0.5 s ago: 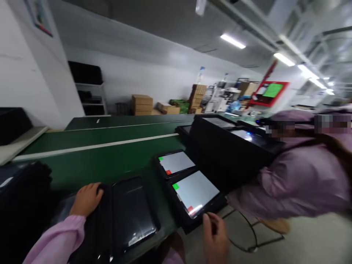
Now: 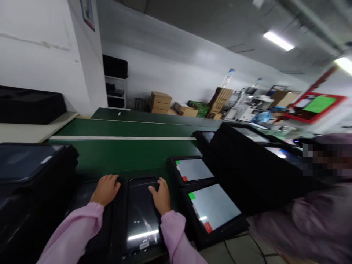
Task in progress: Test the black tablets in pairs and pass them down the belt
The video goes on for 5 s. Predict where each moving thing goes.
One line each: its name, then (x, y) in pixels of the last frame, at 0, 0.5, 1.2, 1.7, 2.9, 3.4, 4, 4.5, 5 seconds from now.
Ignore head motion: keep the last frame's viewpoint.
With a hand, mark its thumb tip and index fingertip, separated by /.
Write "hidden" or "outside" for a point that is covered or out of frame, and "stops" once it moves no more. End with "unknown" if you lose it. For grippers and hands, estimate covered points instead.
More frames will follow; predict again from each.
black tray with two tablets: (118, 216) (119, 209) (119, 231) (120, 229) (122, 228) (120, 228) (117, 231) stops
right hand: (151, 188)/(155, 181) (152, 184)/(156, 179) (162, 242)/(165, 217) (162, 227)/(165, 210) (160, 227)/(168, 215) (162, 223)/(167, 213) (151, 236)/(153, 221) (160, 237)/(160, 222) (152, 244)/(153, 226)

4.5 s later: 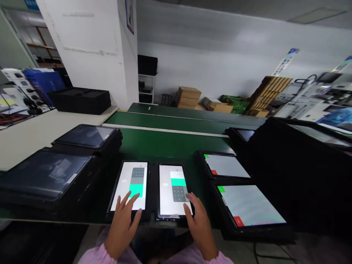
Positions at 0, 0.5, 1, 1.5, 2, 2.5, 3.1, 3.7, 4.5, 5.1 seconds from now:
left hand: (138, 210)/(141, 196) (136, 205)/(138, 193) (119, 178)/(116, 170) (119, 172)/(118, 168) (172, 187)/(180, 180) (175, 187)/(183, 180) (160, 193)/(168, 183) (148, 196)/(153, 185) (128, 193)/(133, 180) (134, 190)/(141, 181)
right hand: (186, 205)/(186, 196) (179, 209)/(180, 196) (191, 192)/(193, 184) (191, 181)/(190, 178) (188, 179)/(187, 176) (186, 176)/(187, 176) (187, 183)/(186, 176) (185, 187)/(181, 180) (165, 187)/(162, 179) (146, 184)/(140, 176)

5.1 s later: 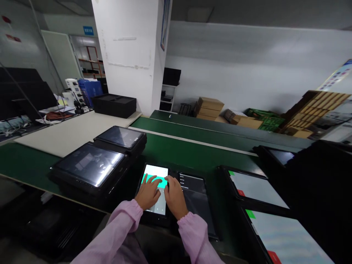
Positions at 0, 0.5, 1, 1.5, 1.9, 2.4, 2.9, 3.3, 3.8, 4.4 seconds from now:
left hand: (157, 190)/(164, 183) (136, 190)/(142, 182) (135, 192)/(141, 184) (135, 188)/(139, 180) (140, 177)/(142, 169) (143, 167)/(142, 159) (145, 167)/(144, 159) stops
right hand: (168, 187)/(163, 178) (163, 193)/(157, 185) (166, 190)/(160, 182) (163, 189)/(159, 182) (203, 182)/(204, 176) (202, 182)/(205, 176) (207, 183)/(207, 177) (209, 185)/(207, 177) (205, 185)/(207, 178) (206, 184)/(207, 178)

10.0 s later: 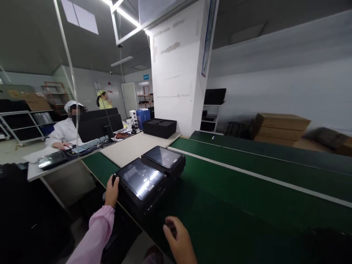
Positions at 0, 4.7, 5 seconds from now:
black tray with two tablets: (153, 166) (229, 227) (229, 231)
left hand: (117, 176)/(115, 172) (181, 209)/(177, 195) (178, 208)/(179, 200)
right hand: (165, 224)/(165, 221) outside outside

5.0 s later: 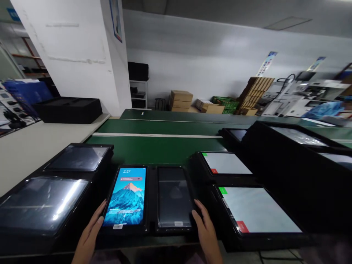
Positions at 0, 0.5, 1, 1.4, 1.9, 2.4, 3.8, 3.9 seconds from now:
left hand: (102, 213)/(107, 201) (111, 210)/(107, 198) (106, 221)/(105, 202) (109, 222)/(106, 203) (113, 214)/(108, 204) (110, 210)/(108, 202) (133, 219)/(135, 204) (132, 218)/(134, 202)
right hand: (195, 209)/(194, 200) (190, 210)/(194, 199) (193, 219)/(196, 200) (192, 220)/(197, 201) (189, 210)/(197, 202) (189, 209)/(195, 201) (181, 213)/(181, 200) (180, 213)/(181, 199)

